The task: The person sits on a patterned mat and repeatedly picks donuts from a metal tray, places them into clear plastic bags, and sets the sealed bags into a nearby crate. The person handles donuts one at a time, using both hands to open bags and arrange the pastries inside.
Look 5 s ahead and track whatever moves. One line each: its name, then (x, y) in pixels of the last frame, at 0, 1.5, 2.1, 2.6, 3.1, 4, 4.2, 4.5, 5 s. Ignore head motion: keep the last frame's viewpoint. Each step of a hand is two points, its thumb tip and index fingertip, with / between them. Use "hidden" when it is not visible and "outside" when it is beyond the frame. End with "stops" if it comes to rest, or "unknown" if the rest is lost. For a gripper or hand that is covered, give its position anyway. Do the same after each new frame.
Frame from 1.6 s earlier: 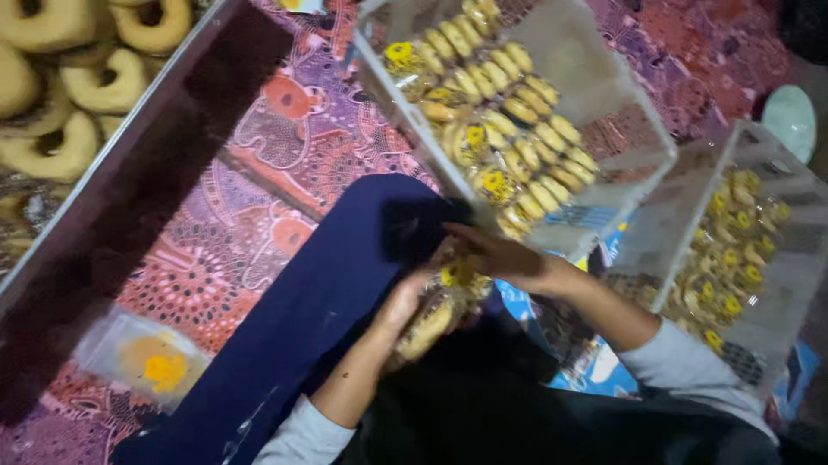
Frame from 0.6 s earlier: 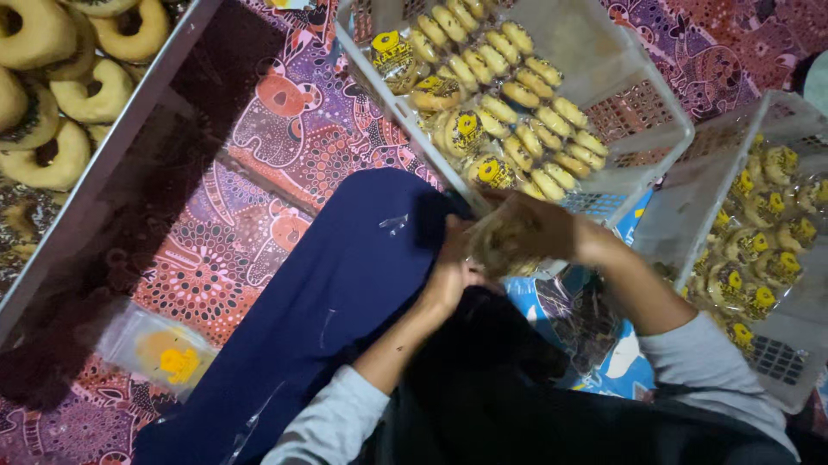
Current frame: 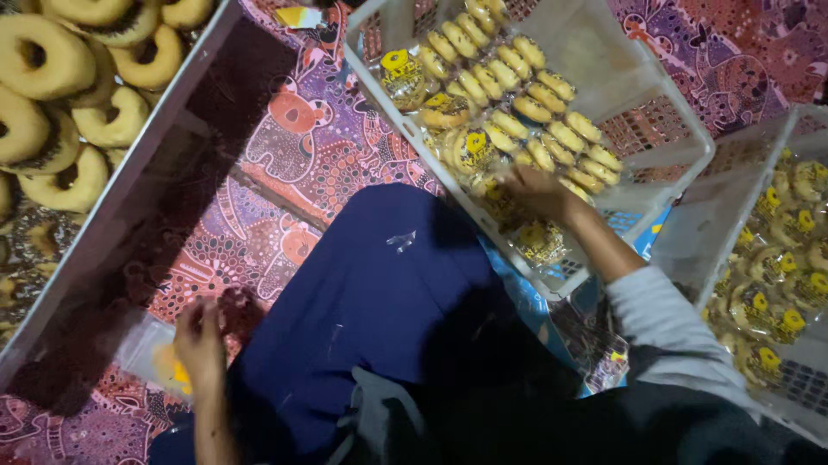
stack of clear plastic bags: (155, 357) (189, 346) (181, 374) (195, 362) (126, 403) (149, 411) stops
left hand: (209, 302)/(209, 297) (185, 349)/(171, 344) (152, 384)/(136, 375) (164, 370)/(165, 371) (143, 422)/(130, 414) outside outside outside outside
right hand: (507, 183)/(519, 188) (464, 131)/(476, 94) (469, 164)/(486, 152) (511, 189)/(522, 173) (211, 345)/(187, 335) outside outside/(3, 387) outside outside

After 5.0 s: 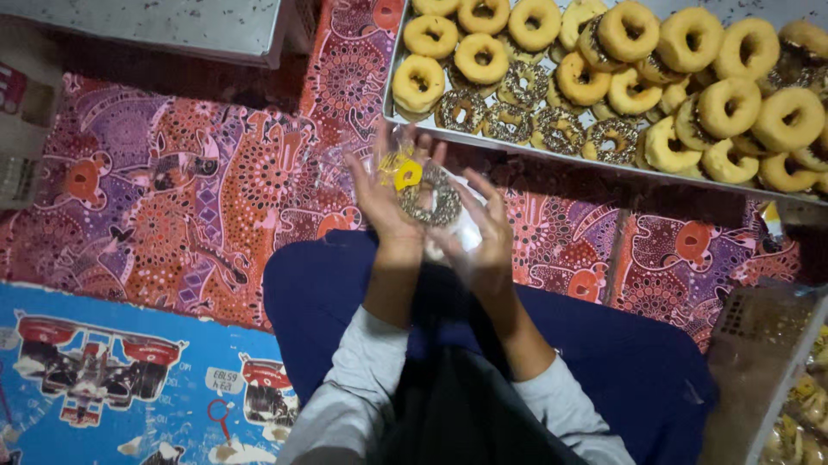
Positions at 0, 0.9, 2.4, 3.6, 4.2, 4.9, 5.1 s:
clear bag with yellow logo: (411, 185) (333, 323) (416, 261) (520, 253) stops
sprinkled donut: (431, 198) (337, 328) (416, 260) (520, 253) stops
clear bag with yellow logo: hidden hidden hidden (441, 207) (339, 176) (381, 196) (406, 179)
sprinkled donut: (418, 83) (418, 83) (418, 83) (418, 83) (405, 92) (388, 210) (409, 188)
left hand: (362, 161)/(399, 131) (324, 301)/(331, 288) (393, 273)/(390, 272) (441, 229)/(421, 204) (303, 163)/(331, 154) (345, 189)/(371, 156) (434, 230)/(398, 193)
right hand: (436, 223)/(456, 171) (339, 320)/(335, 308) (426, 255)/(436, 233) (438, 232)/(444, 207) (401, 111)/(428, 78) (404, 233)/(421, 191) (423, 218)/(437, 175)

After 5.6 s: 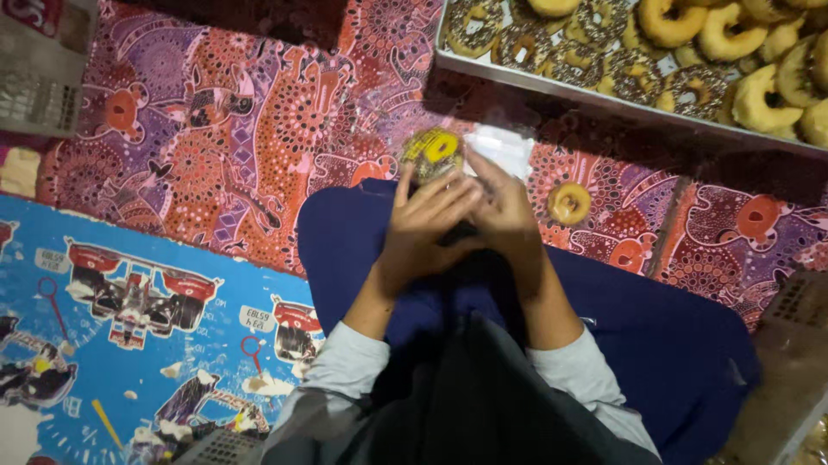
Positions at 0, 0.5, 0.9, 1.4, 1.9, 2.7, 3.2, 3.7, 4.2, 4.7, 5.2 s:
clear bag with yellow logo: (433, 158) (377, 255) (370, 262) (379, 233) (381, 219) (366, 211) (386, 200) (371, 216) (581, 188) (591, 192) (591, 192)
sprinkled donut: (432, 158) (379, 258) (372, 264) (380, 235) (384, 227) (370, 215) (387, 203) (372, 220) (580, 188) (591, 192) (591, 192)
clear bag with yellow logo: hidden hidden hidden hidden hidden hidden hidden hidden hidden (519, 161) (541, 112)
left hand: (477, 236)/(469, 200) (355, 242)/(365, 235) (360, 235)/(362, 223) (343, 243)/(345, 220) (355, 207)/(365, 203) (320, 217)/(325, 217) (361, 201)/(362, 191) (335, 217)/(338, 227) (507, 165)/(509, 145) (524, 170)/(524, 143) (523, 153)/(523, 134)
right hand: (465, 182)/(463, 142) (397, 239)/(397, 235) (373, 256)/(358, 233) (393, 248)/(388, 220) (403, 194)/(382, 184) (387, 199)/(389, 202) (406, 178)/(400, 182) (408, 202)/(408, 204) (591, 180)/(588, 175) (531, 160)/(537, 146) (521, 147)/(544, 106)

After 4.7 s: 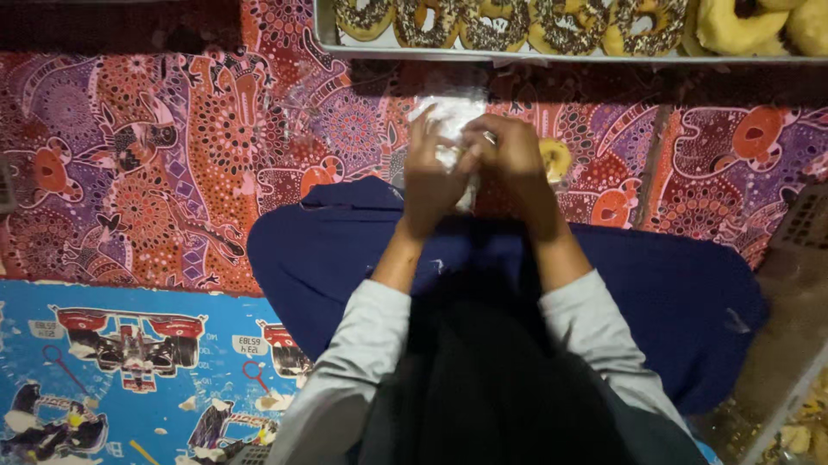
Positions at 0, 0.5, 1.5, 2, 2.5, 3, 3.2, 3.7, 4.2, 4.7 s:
clear bag with yellow logo: (552, 160) (552, 160) (552, 160) (552, 160) (552, 160) (552, 160) (552, 160) (552, 160) (544, 158) (649, 155)
sprinkled donut: (552, 160) (552, 160) (552, 160) (552, 160) (552, 160) (552, 160) (552, 160) (552, 160) (544, 158) (649, 155)
clear bag with yellow logo: (453, 139) (440, 93) (354, 88) (324, 173) (301, 246) (296, 224) (309, 241) (323, 255) (544, 143) (625, 134)
sprinkled donut: hidden outside (358, 101) (310, 183) (279, 274) (279, 247) (295, 264) (319, 265) (545, 144) (644, 135)
left hand: (461, 148)/(451, 120) (439, 142)/(430, 122) (264, 76)/(289, 36) (375, 228)/(348, 192) (282, 240)/(286, 226) (268, 255)/(265, 233) (252, 246)/(258, 227) (298, 266)/(303, 273) (543, 145)/(533, 137) (596, 182)/(614, 151)
right hand: (466, 135)/(470, 117) (429, 139)/(438, 88) (375, 139)/(391, 72) (359, 194)/(341, 147) (299, 261)/(282, 248) (322, 252)/(302, 214) (328, 230)/(314, 223) (348, 235)/(358, 237) (564, 139)/(568, 128) (670, 149)/(636, 135)

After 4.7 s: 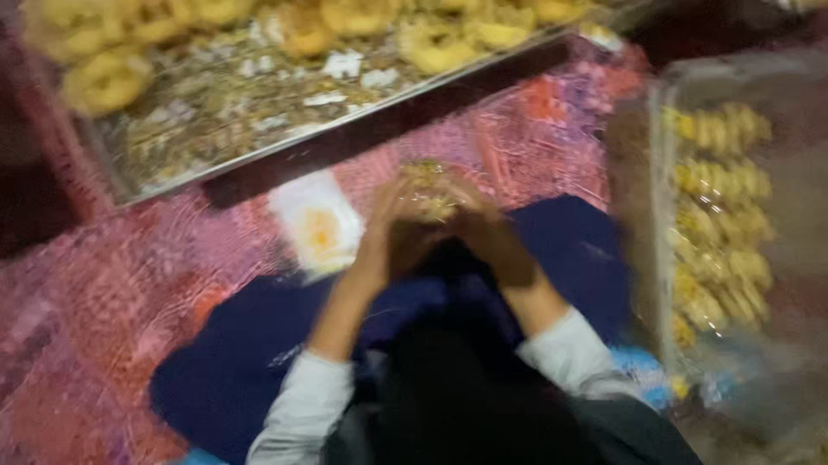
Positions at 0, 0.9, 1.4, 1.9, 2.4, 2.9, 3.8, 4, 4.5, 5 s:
clear bag with yellow logo: hidden hidden (333, 218) (307, 177) (267, 134) (270, 171) (219, 355) (214, 369) (221, 358) (218, 356)
sprinkled donut: outside outside outside outside outside (283, 184) (211, 377) (205, 379) (213, 367) (212, 364)
left hand: (430, 226)/(422, 200) (291, 214)/(281, 199) (318, 206)/(291, 188) (305, 199)/(271, 174) (201, 127)/(228, 120) (188, 168)/(208, 122) (186, 364)/(202, 347) (200, 360)/(202, 343) (208, 356)/(213, 338) (209, 359)/(201, 345)
right hand: (461, 183)/(434, 182) (527, 153)/(525, 131) (327, 195)/(329, 187) (330, 204)/(304, 178) outside (296, 213)/(298, 153) (216, 371)/(222, 364) (203, 372)/(176, 364) (223, 344)/(188, 337) (213, 347)/(180, 327)

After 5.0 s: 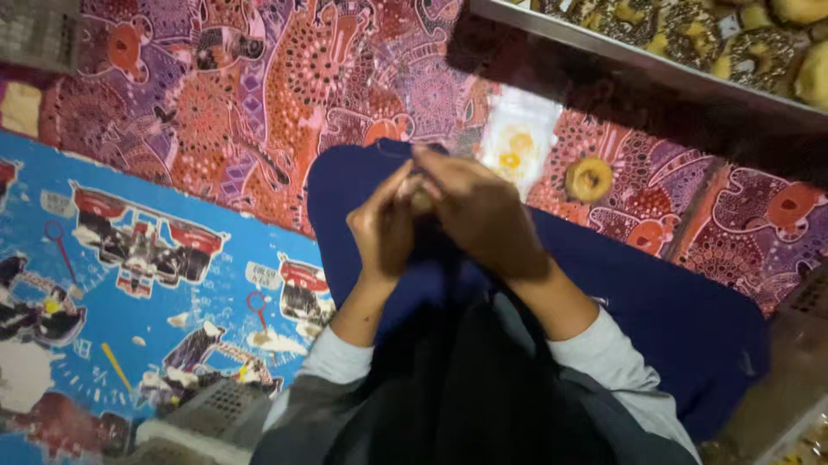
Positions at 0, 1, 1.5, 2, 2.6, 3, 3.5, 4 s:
clear bag with yellow logo: (420, 196) (405, 201) (483, 186) (525, 182) (572, 179) (600, 177) stops
sprinkled donut: (420, 200) (406, 212) (485, 185) (528, 182) (574, 178) (600, 177) stops
clear bag with yellow logo: hidden hidden hidden hidden (590, 150) (626, 63) (623, 41) (723, 66)
sprinkled donut: outside outside outside outside outside outside (823, 117) (741, 97)
left hand: (403, 192)/(404, 174) (372, 192)/(379, 191) (469, 202)/(462, 206) (524, 147)/(528, 143) (596, 140)/(606, 122) (635, 54)/(625, 33) (579, 2)/(624, 4) (690, 130)/(697, 91)
right hand: (437, 187)/(434, 150) (427, 181)/(411, 178) (506, 188)/(515, 173) (602, 153)/(635, 136) (622, 145)/(643, 108) (779, 93)/(817, 85) (786, 133)/outside (678, 125)/(772, 71)

